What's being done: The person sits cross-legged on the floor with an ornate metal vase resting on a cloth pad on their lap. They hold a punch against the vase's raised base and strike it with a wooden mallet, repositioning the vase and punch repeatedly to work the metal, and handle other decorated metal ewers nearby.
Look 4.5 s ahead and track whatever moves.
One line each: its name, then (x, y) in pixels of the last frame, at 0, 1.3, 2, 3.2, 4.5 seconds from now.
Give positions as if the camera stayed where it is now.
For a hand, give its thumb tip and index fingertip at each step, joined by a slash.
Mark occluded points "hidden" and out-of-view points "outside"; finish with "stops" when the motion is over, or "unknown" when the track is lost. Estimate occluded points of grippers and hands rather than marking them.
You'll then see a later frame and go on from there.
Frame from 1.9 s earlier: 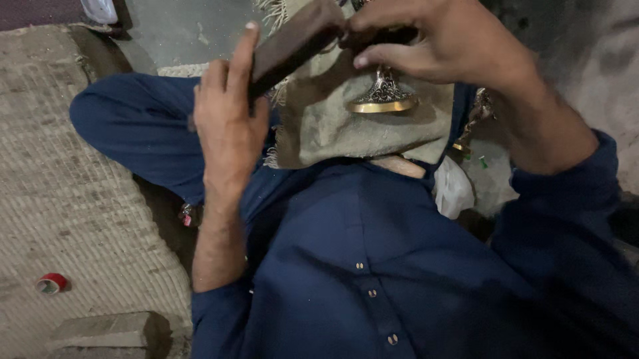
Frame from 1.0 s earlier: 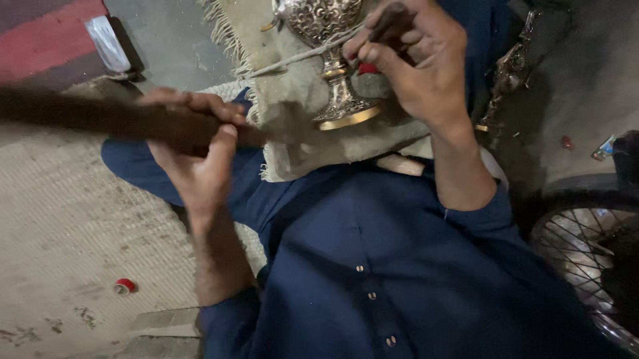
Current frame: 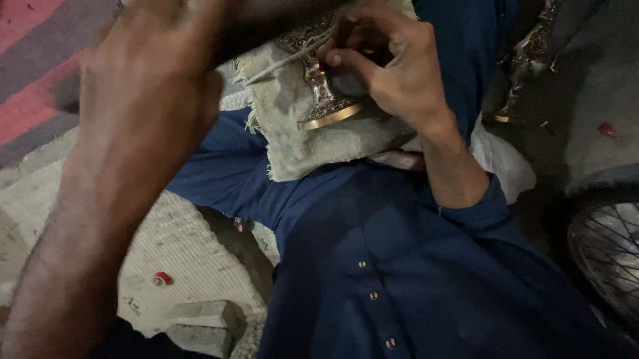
wooden mallet: (235, 30) (220, 134) (231, 131) (239, 138) (247, 135)
metal punch: (341, 34) (310, 62) (323, 64) hidden (394, 20)
grey rope: (290, 60) (290, 60) (290, 60) (290, 60) (299, 48)
left hand: (189, 53)/(213, 1) (252, 166)/(231, 146) (233, 160)/(195, 117) (245, 173)/(229, 126) (229, 34)/(232, 24)
right hand: (333, 52)/(333, 27) (324, 76)/(302, 61) (334, 77)/(319, 58) unknown

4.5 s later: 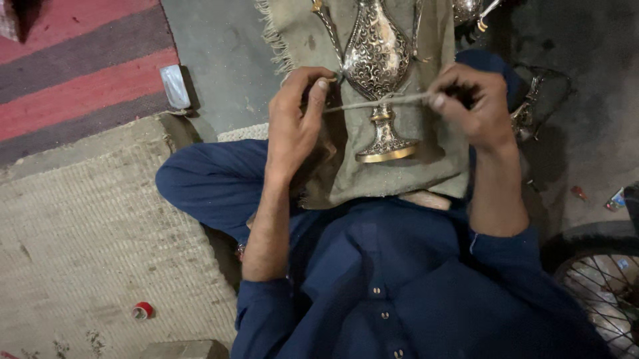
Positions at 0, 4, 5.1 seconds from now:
grey rope: (384, 102) (437, 172) (437, 172)
left hand: (323, 82)/(326, 74) (438, 4)/outside (512, 246)/(473, 270)
right hand: (433, 96)/(431, 98) (518, 27)/(525, 23) (511, 143)/(532, 137)

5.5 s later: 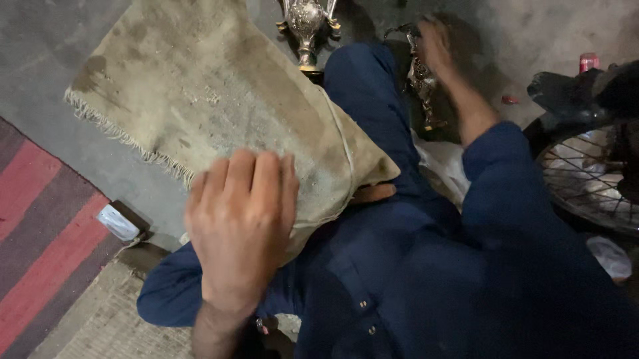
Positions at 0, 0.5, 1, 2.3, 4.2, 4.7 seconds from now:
ornate two-handled metal vase: (422, 72) (438, 81) (515, 117) (274, 125) (249, 122) (249, 122)
grey rope: (351, 175) (351, 175) (336, 161) (338, 168) (260, 128) (252, 111)
left hand: (289, 160)/(272, 181) (305, 231)/(297, 224) (373, 221)/(350, 180) (257, 231)/(255, 209) (218, 183)/(207, 180) (209, 178)/(195, 168)
right hand: (405, 28)/(404, 1) (455, 33)/(458, 19) (488, 61)/(487, 46) unknown

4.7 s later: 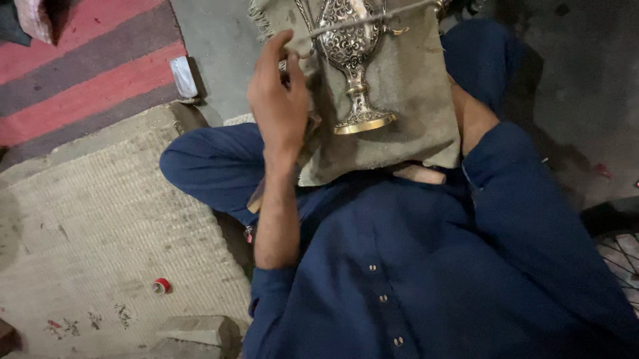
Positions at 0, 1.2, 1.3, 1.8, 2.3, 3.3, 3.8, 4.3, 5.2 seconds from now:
wooden mallet: (259, 195) (259, 195) (259, 195) (265, 166) (275, 142) (260, 125) (275, 114) (286, 110) (194, 145)
metal punch: hidden hidden hidden hidden (423, 12) (335, 65) (332, 70) (334, 75) (408, 39)
ornate two-handled metal vase: (350, 35) (351, 31) (350, 31) (359, 53) stops
grey rope: (364, 20) (370, 14) (369, 13) (317, 57) stops
left hand: (293, 59)/(288, 39) (364, 135)/(369, 111) (365, 134)/(369, 111) (306, 138)/(292, 117) (284, 164)/(269, 149) (288, 153)/(269, 137) (283, 150)/(255, 112) (282, 143)/(257, 97) (258, 147)/(212, 132)
right hand: (375, 57)/(380, 55) (407, 44)/(402, 40) (406, 47)/(399, 43) (452, 6)/outside (418, 25)/(412, 7) (342, 77)/(332, 59) (343, 79)/(330, 66) (347, 80)/(326, 65) (423, 18)/outside

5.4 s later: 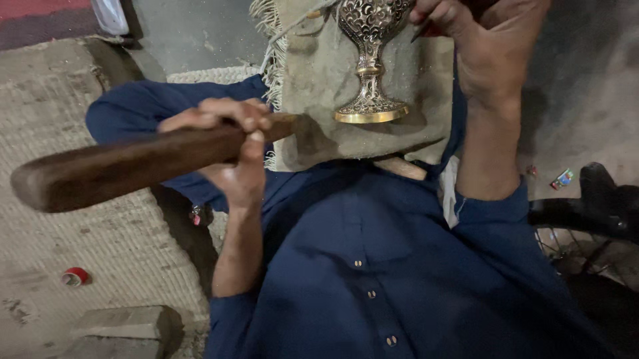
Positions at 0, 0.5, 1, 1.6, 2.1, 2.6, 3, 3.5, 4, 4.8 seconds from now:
wooden mallet: (155, 160) (149, 147) (220, 54) (356, 25) outside (257, 45) (269, 119) (270, 109) stops
metal punch: (423, 27) (417, 32) (417, 37) (410, 42) (406, 43) (452, 35) (455, 24) outside (417, 102) hidden
grey rope: (298, 20) (298, 20) (298, 20) (298, 20) (298, 20) (298, 20) (298, 20) (298, 20) outside outside
left hand: (256, 126)/(199, 119) (253, 123)/(213, 112) (238, 113)/(212, 77) (266, 66)/outside (280, 21)/outside (225, 108)/(232, 23) (253, 154)/(259, 107) (256, 76)/(250, 33) (313, 7)/outside (331, 1)/outside
right hand: (447, 6)/outside (413, 29)/(420, 13) (404, 45)/(419, 34) (397, 54)/(412, 34) (400, 57)/(416, 31) (454, 33)/(459, 16) (452, 29)/(460, 11) (480, 4)/outside (399, 108)/(402, 90) (399, 140)/(391, 127)

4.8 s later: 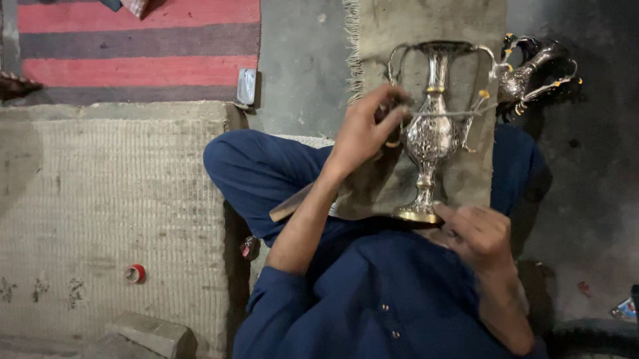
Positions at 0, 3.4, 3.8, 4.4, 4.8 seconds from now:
wooden mallet: (298, 202) (338, 106) (325, 122) (349, 170) (348, 170)
grey rope: (439, 114) (422, 118) stops
left hand: (405, 113)/(405, 96) (339, 124)/(330, 93) (323, 160)/(316, 125) (329, 198)/(342, 167) (338, 197)/(340, 164)

